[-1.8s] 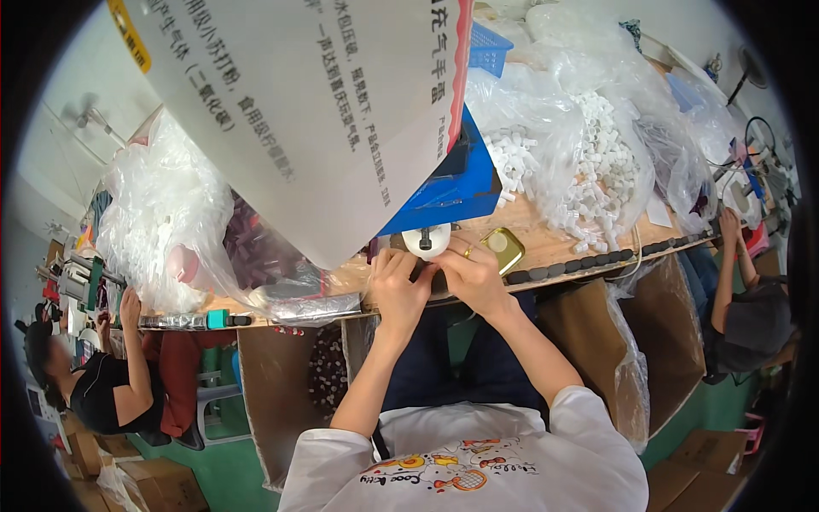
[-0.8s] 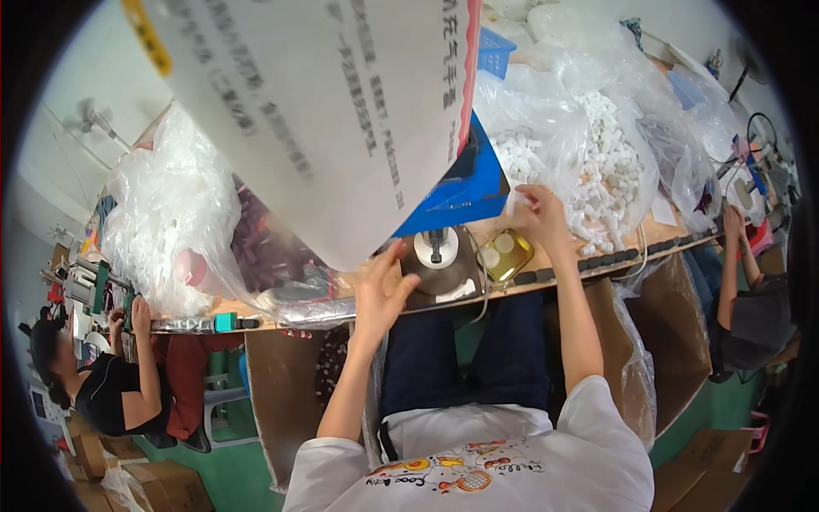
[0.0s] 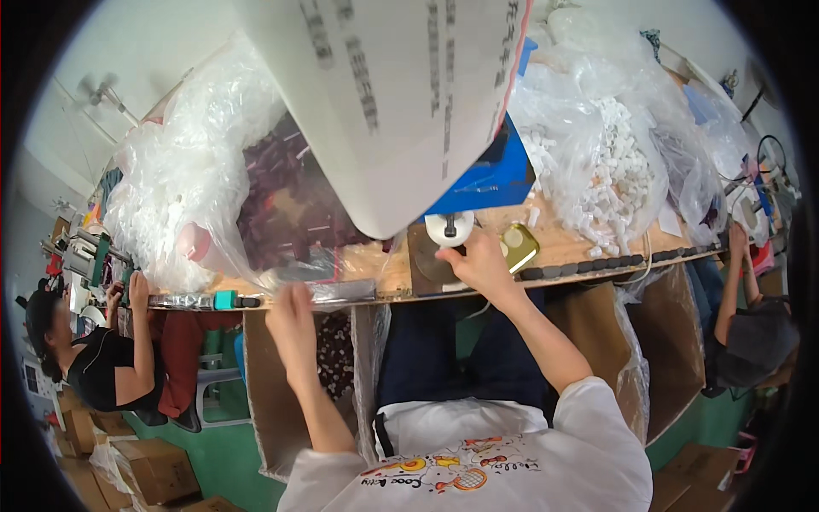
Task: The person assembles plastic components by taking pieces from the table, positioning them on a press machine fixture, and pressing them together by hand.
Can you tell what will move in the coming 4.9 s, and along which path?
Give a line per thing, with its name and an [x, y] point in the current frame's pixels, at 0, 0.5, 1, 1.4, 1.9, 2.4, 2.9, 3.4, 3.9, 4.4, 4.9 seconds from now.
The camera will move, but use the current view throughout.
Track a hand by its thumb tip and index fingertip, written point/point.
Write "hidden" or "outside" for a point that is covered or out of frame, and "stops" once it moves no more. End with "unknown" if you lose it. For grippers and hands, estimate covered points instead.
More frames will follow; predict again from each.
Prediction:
dark purple plastic tube: hidden [373, 250] [421, 254] [429, 262] [431, 260] [425, 261] hidden hidden hidden hidden hidden
dark purple plastic tube: hidden hidden hidden hidden hidden hidden hidden hidden hidden [420, 244] [426, 260]
small white plastic insert: hidden hidden [531, 214] [531, 214] [531, 214] [531, 214] [526, 213] [467, 230] hidden hidden hidden
left hand: [303, 288]/[302, 288] [386, 258]/[369, 253] [442, 257]/[436, 235] [449, 262]/[442, 247] [442, 258]/[439, 245] [439, 258]/[432, 252] [436, 272]/[418, 235] [424, 239]/[414, 229] [353, 262]/[346, 246] [440, 248]/[435, 231] [450, 256]/[436, 242]
right hand: [441, 253]/[442, 236] [590, 240]/[604, 240] [529, 238]/[532, 234] [498, 239]/[498, 231] [458, 248]/[455, 233] [466, 259]/[447, 241] [536, 218]/[528, 206] [461, 232]/[459, 216] [441, 253]/[443, 244] [576, 217]/[576, 213] [526, 249]/[524, 245]

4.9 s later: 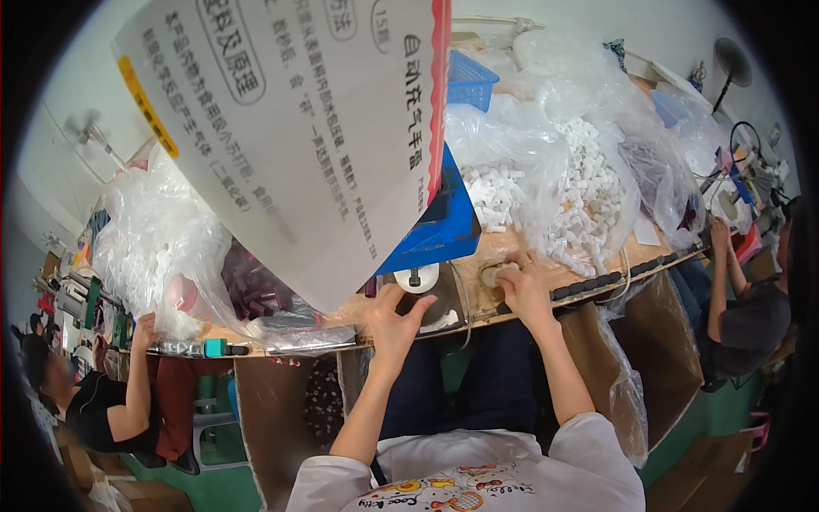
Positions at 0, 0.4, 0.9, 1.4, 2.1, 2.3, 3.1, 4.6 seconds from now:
left hand: [430, 297]/[415, 285] [421, 304]/[416, 290] [418, 298]/[412, 285] [394, 310]/[381, 293] [419, 303]/[411, 288] [408, 319]/[400, 303] [355, 287]/[357, 272] [426, 298]/[416, 296]
right hand: [505, 283]/[503, 279] [431, 294]/[428, 281] [467, 259]/[464, 245] [505, 238]/[504, 232] [442, 287]/[436, 282] [444, 290]/[439, 285] [417, 298]/[414, 288] [432, 291]/[426, 277]

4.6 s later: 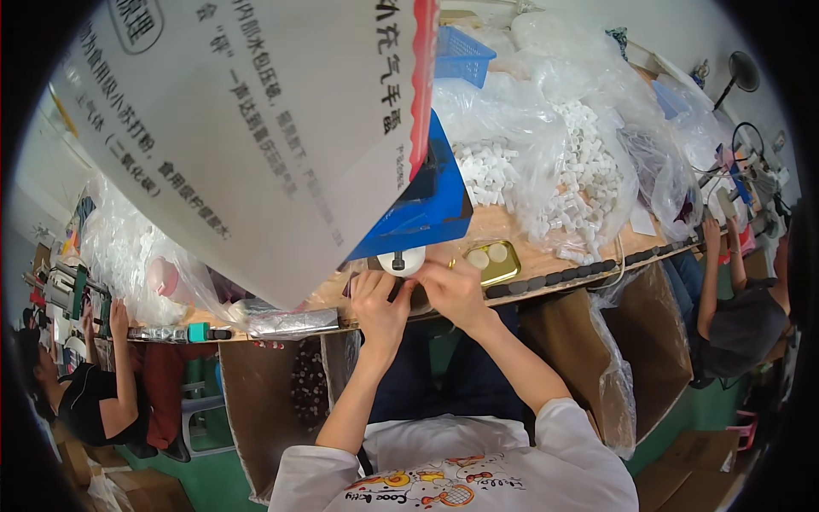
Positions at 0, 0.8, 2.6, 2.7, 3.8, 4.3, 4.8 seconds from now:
dark purple plastic tube: hidden hidden [388, 277] [389, 278] [398, 282] [399, 283] [368, 288]
left hand: [410, 278]/[400, 276] [393, 292]/[374, 263] [401, 272]/[393, 254] [404, 274]/[396, 258] [412, 277]/[404, 273] [409, 278]/[403, 272] [394, 289]/[377, 259]
right hand: [417, 272]/[410, 257] [484, 208]/[483, 202] [555, 250]/[557, 237] [563, 252]/[563, 239] [417, 266]/[409, 259] [420, 267]/[409, 256] [484, 223]/[478, 211]

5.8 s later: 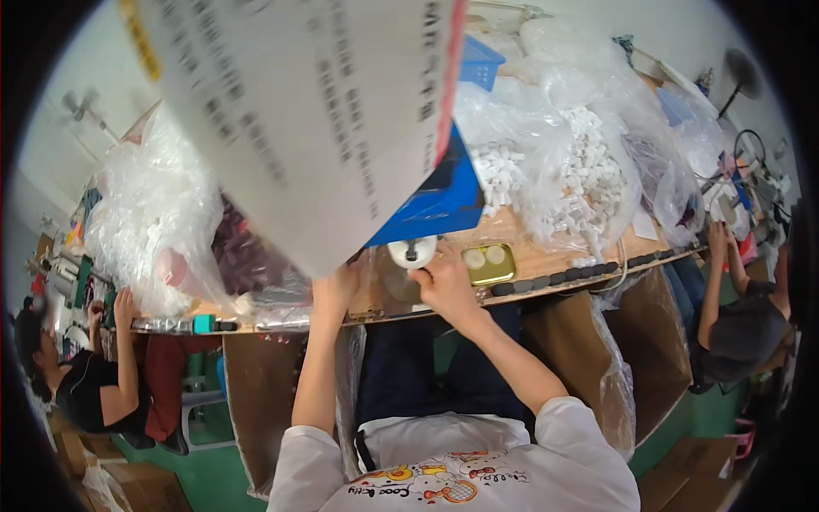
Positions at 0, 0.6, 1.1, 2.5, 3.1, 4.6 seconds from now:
dark purple plastic tube: hidden [397, 277] [402, 278] [343, 315] hidden hidden
left hand: [352, 251]/[345, 245] [417, 278]/[410, 261] [424, 273]/[416, 258] [357, 324]/[346, 306] [364, 262]/[357, 245] [419, 277]/[414, 263]
right hand: [414, 268]/[417, 258] [549, 232]/[553, 231] [442, 264]/[442, 250] [425, 264]/[423, 249] [423, 265]/[426, 255] [492, 203]/[492, 193]

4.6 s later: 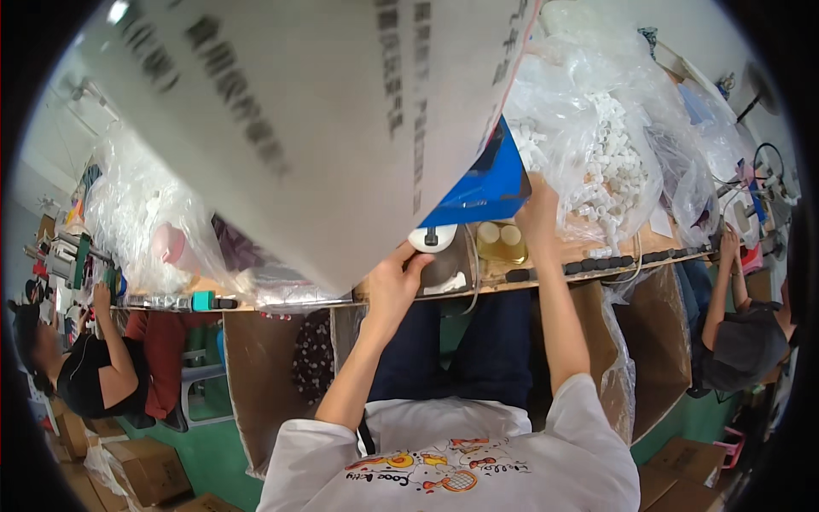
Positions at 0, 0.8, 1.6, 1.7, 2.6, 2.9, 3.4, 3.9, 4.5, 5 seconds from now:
dark purple plastic tube: hidden hidden [349, 228] [354, 231] [404, 263] [410, 267] [404, 258] [410, 264] [412, 259] hidden
left hand: [429, 260]/[424, 245] [425, 272]/[415, 249] [336, 224]/[325, 217] [359, 229]/[352, 208] [424, 258]/[415, 247] [432, 262]/[425, 247] [432, 257]/[425, 239] [428, 258]/[422, 243] [434, 263]/[426, 244] [303, 267]/[291, 266]
right hand: [509, 186]/[509, 176] [441, 243]/[440, 226] [419, 254]/[429, 241] [416, 253]/[424, 240] [579, 208]/[587, 209] [594, 226]/[598, 219] [502, 229]/[499, 222] [434, 257]/[426, 246] [521, 191]/[521, 182] [426, 252]/[425, 236]

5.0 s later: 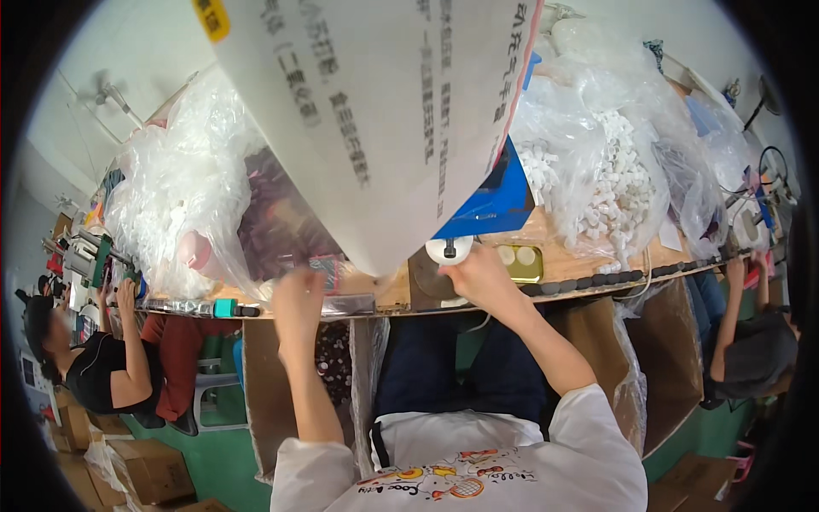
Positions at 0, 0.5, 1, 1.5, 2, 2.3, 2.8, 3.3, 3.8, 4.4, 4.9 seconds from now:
left hand: [326, 278]/[314, 277] [372, 251]/[365, 238] [448, 275]/[440, 265] [447, 274]/[441, 257] [448, 273]/[439, 263] [444, 273]/[441, 263] [452, 284]/[440, 266] [452, 270]/[442, 253] [321, 340]/[305, 327] [395, 251]/[387, 241] [454, 274]/[445, 259]
right hand: [444, 266]/[444, 252] [590, 222]/[601, 213] [587, 216]/[593, 212] [503, 256]/[506, 247] [456, 262]/[451, 249] [455, 280]/[442, 267] [526, 204]/[522, 196] [491, 244]/[487, 232] [446, 268]/[443, 256] [596, 233]/[600, 225] [523, 262]/[521, 249]

